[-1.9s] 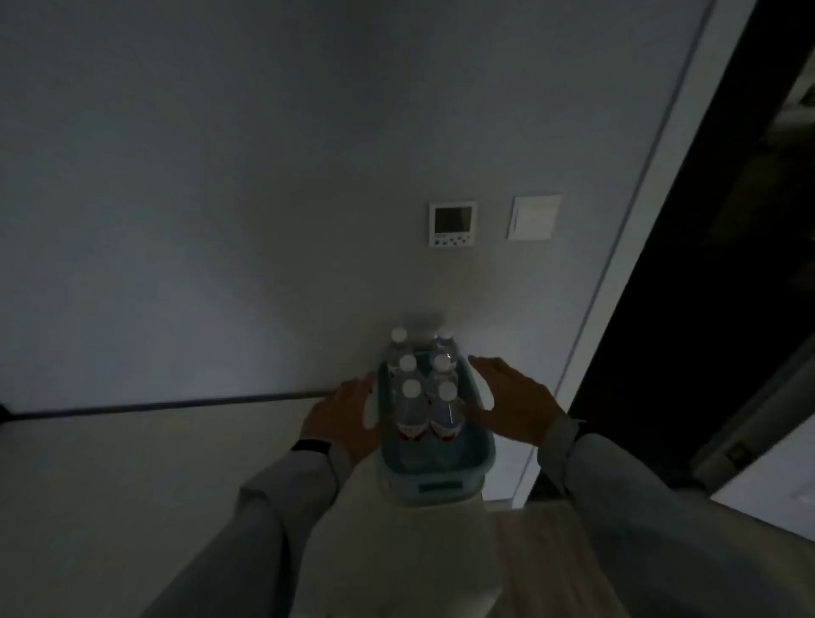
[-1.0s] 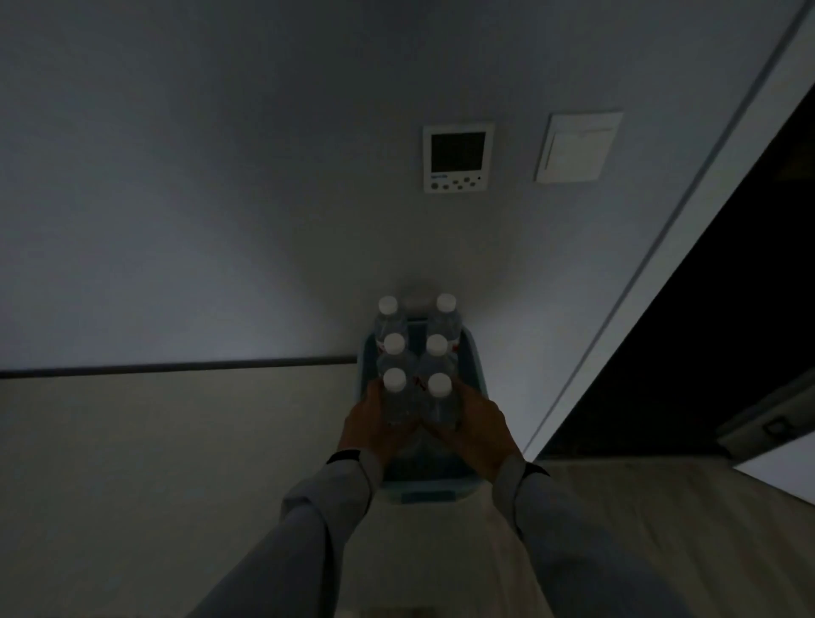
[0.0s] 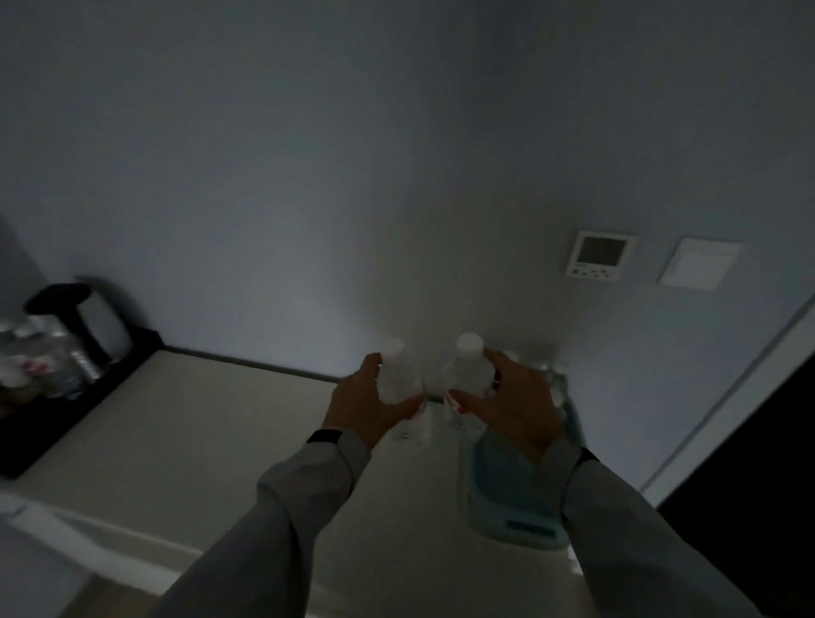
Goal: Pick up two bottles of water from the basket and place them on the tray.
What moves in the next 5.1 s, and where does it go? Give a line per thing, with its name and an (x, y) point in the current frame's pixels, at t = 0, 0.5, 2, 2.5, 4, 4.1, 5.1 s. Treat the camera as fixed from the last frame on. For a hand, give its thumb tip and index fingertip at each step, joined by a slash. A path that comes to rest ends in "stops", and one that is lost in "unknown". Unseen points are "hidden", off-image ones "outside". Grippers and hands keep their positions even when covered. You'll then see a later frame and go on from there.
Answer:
clear water bottle with white cap and red label: (401, 392) outside outside outside outside stops
clear water bottle with white cap and red label: (469, 386) (120, 400) outside outside outside stops
left hand: (426, 400)/(393, 364) (56, 429)/(43, 389) outside outside outside outside outside
right hand: (451, 393)/(466, 358) (105, 417)/(134, 373) outside outside/(0, 357) outside outside/(1, 357) outside/(4, 352)

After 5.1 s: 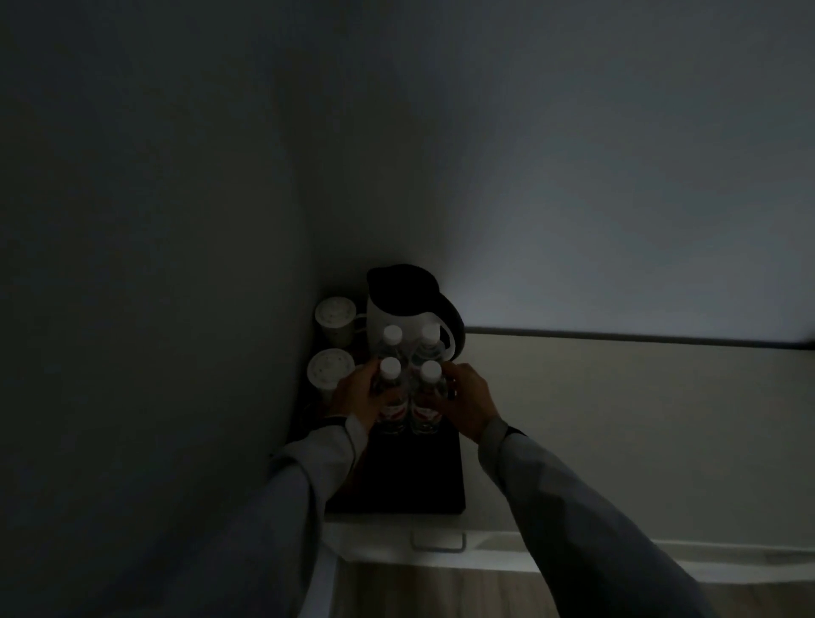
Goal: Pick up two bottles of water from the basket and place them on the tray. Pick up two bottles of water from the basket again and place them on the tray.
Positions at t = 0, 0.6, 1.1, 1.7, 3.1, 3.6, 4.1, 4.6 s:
left hand: (403, 388)/(392, 363) (406, 391)/(393, 370) (402, 386)/(390, 365) (403, 390)/(389, 367) (431, 313)/(403, 262) (724, 303)/(689, 194) outside outside
right hand: (419, 395)/(425, 367) (421, 393)/(429, 368) (418, 388)/(426, 371) (418, 392)/(428, 366) (484, 327)/(507, 273) outside outside outside

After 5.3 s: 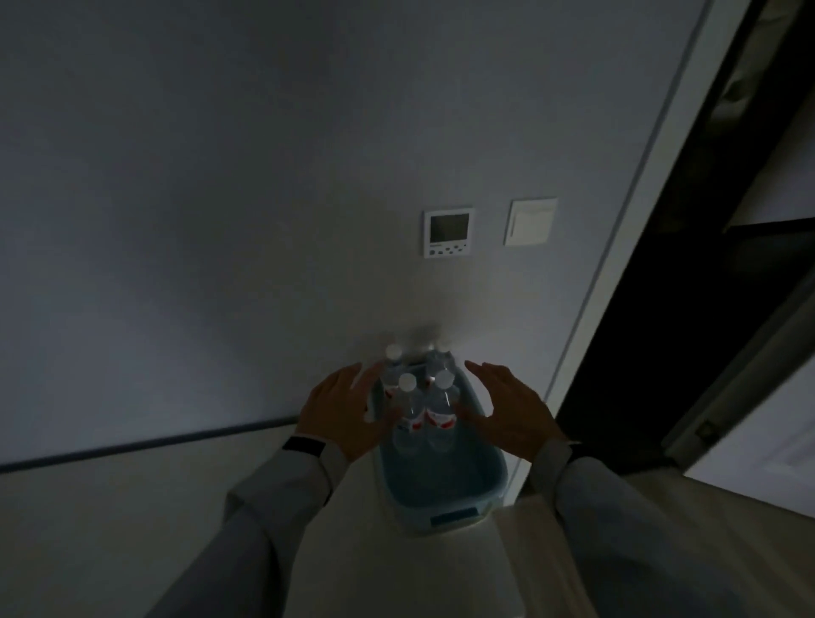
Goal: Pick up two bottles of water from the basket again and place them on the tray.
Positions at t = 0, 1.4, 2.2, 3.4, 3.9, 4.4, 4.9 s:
clear water bottle with white cap and red label: (407, 412) (406, 410) (361, 395) outside outside outside outside
clear water bottle with white cap and red label: (442, 409) (448, 407) (413, 384) outside outside outside outside
left hand: (398, 408)/(378, 360) (421, 415)/(400, 387) (380, 402)/(349, 360) outside outside outside outside
right hand: (454, 406)/(469, 359) (441, 415)/(448, 385) (404, 390)/(403, 338) outside outside outside outside

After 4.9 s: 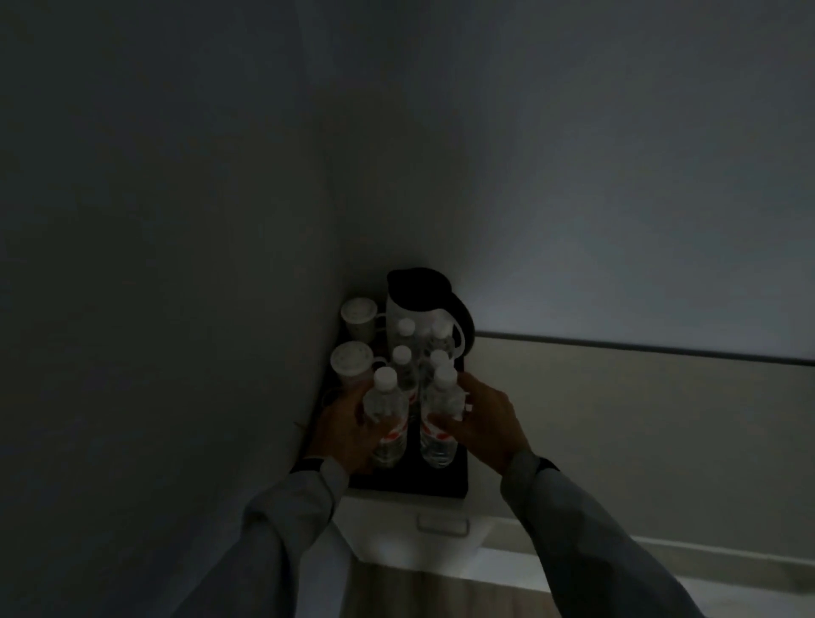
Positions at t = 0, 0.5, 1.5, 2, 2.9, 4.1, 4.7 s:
left hand: (397, 413)/(382, 375) (406, 418)/(392, 382) (408, 415)/(392, 379) (407, 415)/(393, 398) (400, 410)/(393, 386) (404, 409)/(397, 383) (406, 406)/(399, 382)
right hand: (428, 413)/(439, 369) (424, 418)/(437, 390) (422, 419)/(437, 393) (424, 415)/(440, 392) (425, 409)/(432, 388) stops

